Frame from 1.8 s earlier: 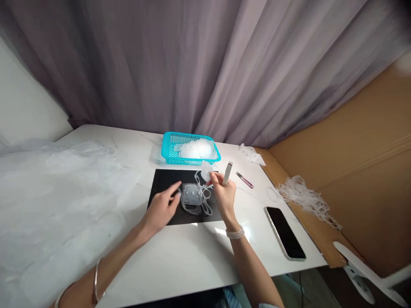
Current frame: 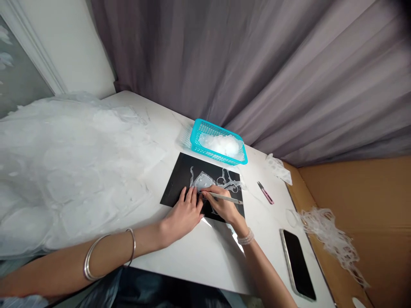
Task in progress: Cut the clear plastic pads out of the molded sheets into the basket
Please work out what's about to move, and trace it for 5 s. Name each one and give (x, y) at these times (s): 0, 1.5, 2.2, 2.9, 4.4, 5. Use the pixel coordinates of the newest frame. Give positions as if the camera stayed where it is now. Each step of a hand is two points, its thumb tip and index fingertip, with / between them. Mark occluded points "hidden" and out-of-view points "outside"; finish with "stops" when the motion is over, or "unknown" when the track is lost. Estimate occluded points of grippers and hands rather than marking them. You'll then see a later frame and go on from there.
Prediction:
white craft knife: (223, 198) (221, 213) (277, 181) (227, 177) (230, 174) (221, 179)
cut-up plastic sheet remnant: (222, 182) (222, 183) (216, 189) (214, 195) (220, 197) (220, 197)
clear plastic pad: (204, 182) (204, 182) (245, 179) (197, 194) (195, 182) (192, 178)
left hand: (203, 212)/(201, 195) (203, 213)/(203, 199) (206, 211)/(206, 199) (205, 190)/(207, 192) (194, 171)/(205, 172) (191, 168)/(202, 168)
right hand: (204, 191)/(200, 192) (206, 198)/(198, 191) (259, 167)/(257, 167) (218, 175)/(214, 185) (210, 179)/(208, 182) (202, 191)/(201, 180)

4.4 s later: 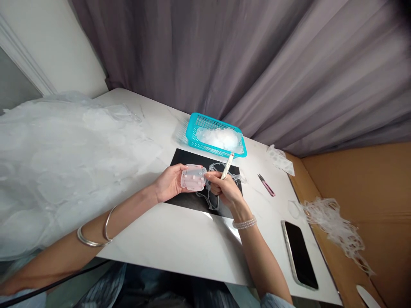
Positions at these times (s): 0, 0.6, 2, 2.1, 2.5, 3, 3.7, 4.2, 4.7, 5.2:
white craft knife: (227, 168) (218, 174) (226, 171) (226, 171) (222, 169) (223, 133) (200, 184) (368, 207) (278, 201) (239, 192)
cut-up plastic sheet remnant: (212, 193) (212, 193) (212, 193) (212, 193) (212, 193) (212, 193) (244, 200) (398, 228) hidden hidden
right hand: (206, 174)/(205, 177) (198, 186)/(197, 176) (212, 169)/(207, 173) (211, 169)/(206, 174) (203, 170)/(201, 175) (224, 137)/(226, 135) (207, 190)/(208, 185) (367, 216)/(382, 214) (275, 204)/(271, 195) (234, 195)/(228, 192)

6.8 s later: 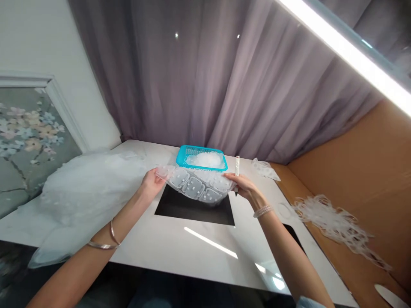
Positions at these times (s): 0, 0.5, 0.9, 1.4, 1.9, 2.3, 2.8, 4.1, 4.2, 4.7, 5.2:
white craft knife: (238, 169) (229, 172) (240, 182) (225, 189) (218, 187) (215, 199) (210, 202) (221, 183) (222, 183) (234, 181) (218, 180)
molded clear plastic sheet: (195, 184) (196, 201) (195, 198) (194, 200) (188, 202) (188, 203) (188, 203) (194, 203) stops
clear plastic pad: (220, 182) (221, 194) (220, 193) (216, 192) (216, 192) (216, 192) (216, 192) (209, 198) (210, 197) (199, 185) (198, 191)
clear plastic pad: (213, 197) (223, 213) stops
left hand: (160, 169)/(163, 163) (168, 200)/(161, 204) (165, 192)/(162, 184) (183, 194)/(186, 190) (202, 199)/(208, 192) (203, 199)/(208, 191) (201, 200)/(210, 194) (216, 192)/(216, 191) (217, 192)/(216, 191) (200, 179)/(200, 177) (192, 183)/(198, 180)
right hand: (223, 174)/(228, 181) (226, 178)/(228, 179) (240, 172)/(228, 182) (213, 185)/(211, 189) (210, 184)/(208, 190) (209, 193)/(207, 199) (207, 193)/(204, 189) (220, 184)/(223, 195) (217, 188)/(220, 196) (232, 184)/(231, 189) (207, 186)/(208, 192)

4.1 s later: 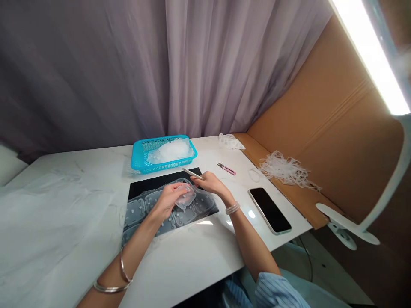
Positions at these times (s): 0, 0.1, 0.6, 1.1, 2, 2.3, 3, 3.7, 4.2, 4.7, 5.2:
white craft knife: (193, 175) (194, 174) (206, 166) (190, 174) (188, 176) (188, 177) (197, 170) (197, 169) (191, 152) (210, 179) (201, 189)
molded clear plastic sheet: (168, 211) (169, 211) (172, 204) (167, 210) (167, 210) (167, 210) (167, 210) (167, 210) (166, 207) (158, 206) (159, 207)
clear plastic pad: (185, 196) (186, 195) (169, 187) (170, 195) (170, 193) (169, 194) (171, 191) (177, 183) hidden hidden hidden
left hand: (191, 188)/(191, 185) (191, 188)/(190, 185) (168, 180)/(168, 177) (159, 189)/(166, 181) (155, 186)/(165, 180) (155, 187)/(165, 181) (152, 184)/(166, 183) (152, 186)/(167, 181) (178, 206)/(180, 191) (183, 207)/(188, 194) (186, 213)/(192, 200)
right hand: (192, 176)/(199, 187) (191, 182)/(196, 189) (205, 171)/(206, 175) (178, 187)/(182, 191) (177, 187)/(183, 192) (177, 188)/(181, 192) (187, 175)/(186, 181) (183, 177)/(184, 183) (187, 151)/(187, 152) (199, 179)/(193, 186) (189, 189)/(190, 196)

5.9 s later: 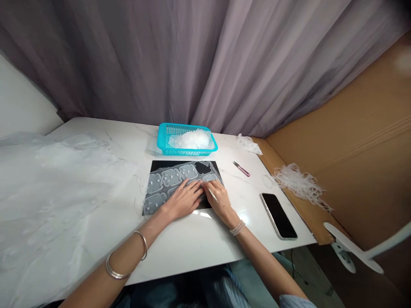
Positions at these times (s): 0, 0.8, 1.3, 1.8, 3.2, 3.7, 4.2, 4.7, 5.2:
white craft knife: (211, 193) (276, 184) (247, 175) (230, 181) (228, 181) (229, 181) (239, 179) (243, 177) (235, 180)
clear plastic pad: (210, 181) (244, 178) (200, 193) (192, 182) (194, 183) (194, 183) (204, 172) (209, 171) (196, 178)
left hand: (200, 198)/(206, 189) (202, 197)/(209, 188) (205, 185)/(206, 184) (192, 173)/(195, 173) (187, 173)/(197, 169) (188, 172)/(196, 169) (179, 175)/(176, 179) (190, 178)/(191, 182) (180, 168)/(195, 171)
right hand: (206, 185)/(200, 185) (263, 170)/(256, 172) (233, 166)/(222, 173) (220, 174)/(228, 178) (204, 175)/(217, 178) (205, 175)/(217, 178) (214, 169)/(225, 175) (218, 169)/(229, 174) (214, 170)/(226, 177)

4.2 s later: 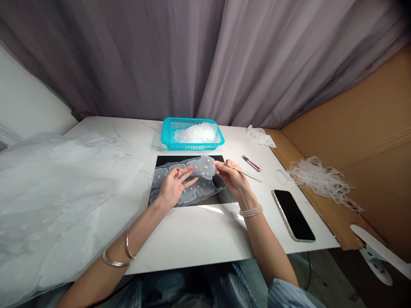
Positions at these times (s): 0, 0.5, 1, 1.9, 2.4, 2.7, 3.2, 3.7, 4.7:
white craft knife: (245, 175) (249, 173) (240, 176) (230, 173) (210, 203) (227, 205) (240, 211) (233, 208) (223, 200)
clear plastic pad: (206, 168) (211, 166) (198, 173) (199, 176) (200, 172) (209, 177) (215, 183) (216, 185) (214, 186)
left hand: (182, 170)/(178, 175) (193, 173)/(194, 177) (182, 164)/(198, 166) (195, 175)/(199, 168) (197, 175)/(202, 171) (206, 179)/(211, 176) (214, 185)/(218, 181) (215, 187)/(220, 183) (214, 188)/(219, 182)
right hand: (217, 164)/(231, 170) (222, 164)/(235, 170) (218, 165)/(230, 172) (215, 175)/(222, 171) (206, 189)/(206, 188) (224, 191)/(221, 178) (232, 190)/(227, 186) (226, 188)/(223, 192) (225, 188)/(218, 189)

